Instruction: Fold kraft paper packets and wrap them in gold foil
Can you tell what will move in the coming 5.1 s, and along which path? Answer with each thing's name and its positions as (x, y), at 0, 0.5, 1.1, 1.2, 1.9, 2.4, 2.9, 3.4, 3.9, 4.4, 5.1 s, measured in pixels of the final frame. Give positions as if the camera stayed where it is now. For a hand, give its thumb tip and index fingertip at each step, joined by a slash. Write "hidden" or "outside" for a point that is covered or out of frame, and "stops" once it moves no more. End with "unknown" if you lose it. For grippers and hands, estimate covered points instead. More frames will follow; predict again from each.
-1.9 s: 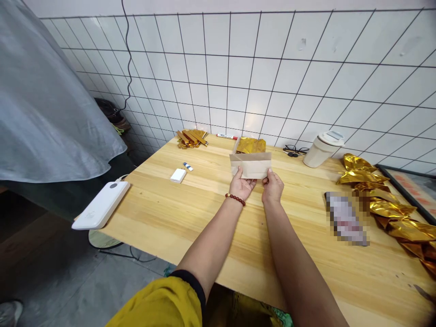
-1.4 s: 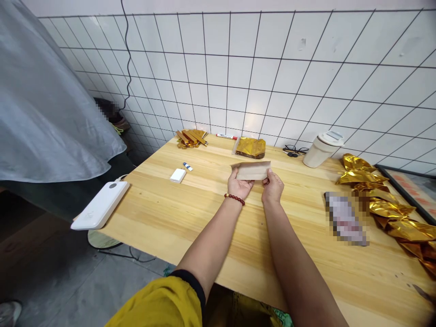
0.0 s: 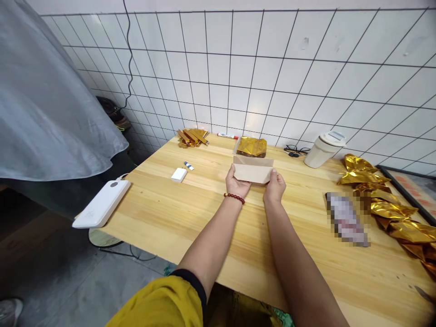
right hand: (274, 169)/(269, 174) (266, 169)/(263, 173) (260, 169)/(258, 178) (257, 169)/(257, 179) (258, 169)/(257, 177) (256, 170)/(256, 178) (258, 169)/(257, 178) (263, 168)/(261, 176) (256, 170)/(256, 180) (268, 168)/(267, 178) (262, 168)/(261, 180)

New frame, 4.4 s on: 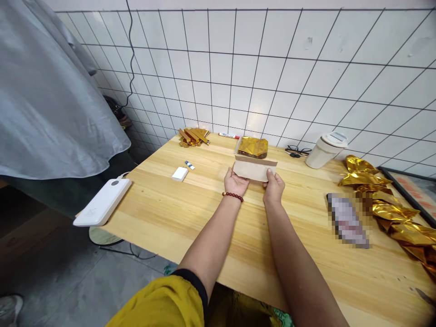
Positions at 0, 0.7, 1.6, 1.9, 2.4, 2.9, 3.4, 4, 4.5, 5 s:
gold foil sheet with kraft paper backing: (254, 168) (250, 169) (252, 170) (241, 170) (250, 169) (255, 164) (249, 169) (248, 168) (246, 169) (256, 162)
left hand: (231, 166)/(237, 160) (242, 167)/(244, 162) (235, 165)/(239, 161) (236, 164)/(239, 160) (236, 165)/(240, 160) (230, 164)/(235, 164) (222, 166)/(237, 158) (220, 164)/(236, 158) (248, 164)/(251, 163) (251, 166)/(254, 166)
right hand: (269, 168)/(268, 178) (264, 168)/(263, 180) (267, 168)/(266, 180) (251, 174)/(252, 181) (264, 170)/(262, 174) (271, 169)/(268, 175) (264, 170)/(262, 175) (264, 169)/(262, 174) (259, 171)/(258, 176) (270, 169)/(267, 175)

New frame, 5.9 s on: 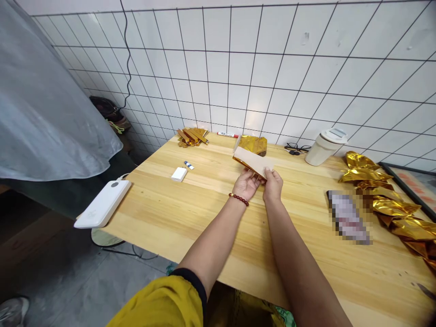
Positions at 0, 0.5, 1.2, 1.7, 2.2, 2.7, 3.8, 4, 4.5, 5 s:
gold foil sheet with kraft paper backing: (253, 162) (251, 164) (250, 167) (248, 164) (241, 167) (249, 162) (241, 165) (240, 165) (259, 154) (264, 166)
left hand: (255, 171)/(251, 165) (253, 165)/(253, 164) (243, 167)/(249, 166) (246, 167)/(250, 165) (238, 163)/(242, 160) (244, 167)/(243, 160) (242, 163)/(243, 160) (241, 164)/(243, 160) (260, 168)/(256, 167) (254, 166)/(251, 167)
right hand: (266, 167)/(265, 172) (262, 168)/(261, 175) (263, 168)/(261, 172) (262, 168)/(260, 174) (254, 173)/(254, 176) (261, 170)/(260, 172) (264, 168)/(262, 169) (256, 170)/(256, 170) (259, 169)/(262, 171) (261, 169)/(264, 173)

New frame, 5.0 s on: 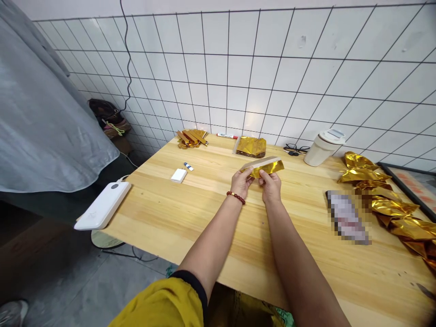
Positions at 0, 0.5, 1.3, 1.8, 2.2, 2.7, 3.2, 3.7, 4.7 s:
gold foil sheet with kraft paper backing: (263, 167) (251, 167) (247, 166) (248, 166) (245, 172) (240, 177) (246, 170) (246, 168) (248, 167)
left hand: (253, 167)/(250, 168) (242, 161)/(244, 162) (235, 161)/(237, 162) (240, 161)/(241, 162) (238, 163)/(239, 159) (228, 162)/(232, 164) (241, 161)/(240, 163) (248, 162)/(242, 163) (245, 157)/(243, 161)
right hand: (260, 170)/(263, 174) (262, 168)/(262, 171) (264, 173)/(260, 168) (260, 168)/(260, 169) (253, 174)/(256, 170) (249, 175)/(247, 175) (252, 170)/(256, 165) (254, 167)/(255, 169) (258, 166)/(256, 170)

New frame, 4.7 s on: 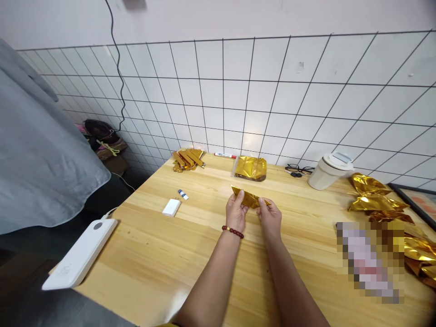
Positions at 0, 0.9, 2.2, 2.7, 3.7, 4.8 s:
gold foil sheet with kraft paper backing: (249, 199) (259, 196) (249, 187) (251, 184) (251, 187) (253, 188)
left hand: (245, 190)/(244, 192) (258, 195)/(253, 196) (241, 178)/(240, 180) (241, 179)/(239, 178) (241, 180)/(240, 175) (243, 180)/(243, 176)
right hand: (260, 199)/(258, 201) (270, 197)/(270, 205) (263, 185)/(257, 191) (261, 186)/(257, 188) stops

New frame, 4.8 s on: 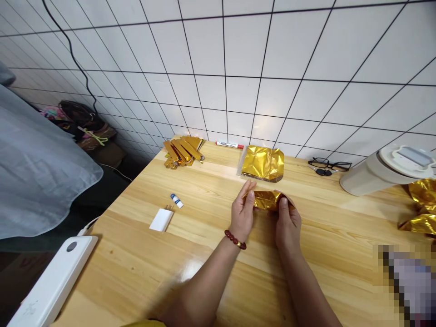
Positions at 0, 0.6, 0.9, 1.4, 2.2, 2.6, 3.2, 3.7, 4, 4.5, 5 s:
gold foil sheet with kraft paper backing: (266, 200) (260, 199) (266, 197) (258, 199) (253, 195) (271, 204) (265, 201) stops
left hand: (254, 191)/(252, 180) (245, 188)/(251, 182) (256, 192)/(248, 179) (245, 189)/(247, 185) (256, 194)/(260, 190) (267, 208)/(269, 197) (263, 198)/(255, 186) (257, 199)/(255, 189) (260, 204)/(255, 187) (253, 196)/(253, 186) (262, 201)/(250, 180)
right hand: (283, 198)/(275, 193) (274, 199)/(269, 193) (278, 198)/(273, 193) (273, 201)/(272, 196) (260, 210)/(264, 197) (278, 200)/(278, 196) (272, 202)/(271, 196) (274, 202)/(271, 195) (274, 207)/(274, 198) (277, 200)/(273, 195) (269, 204)/(275, 193)

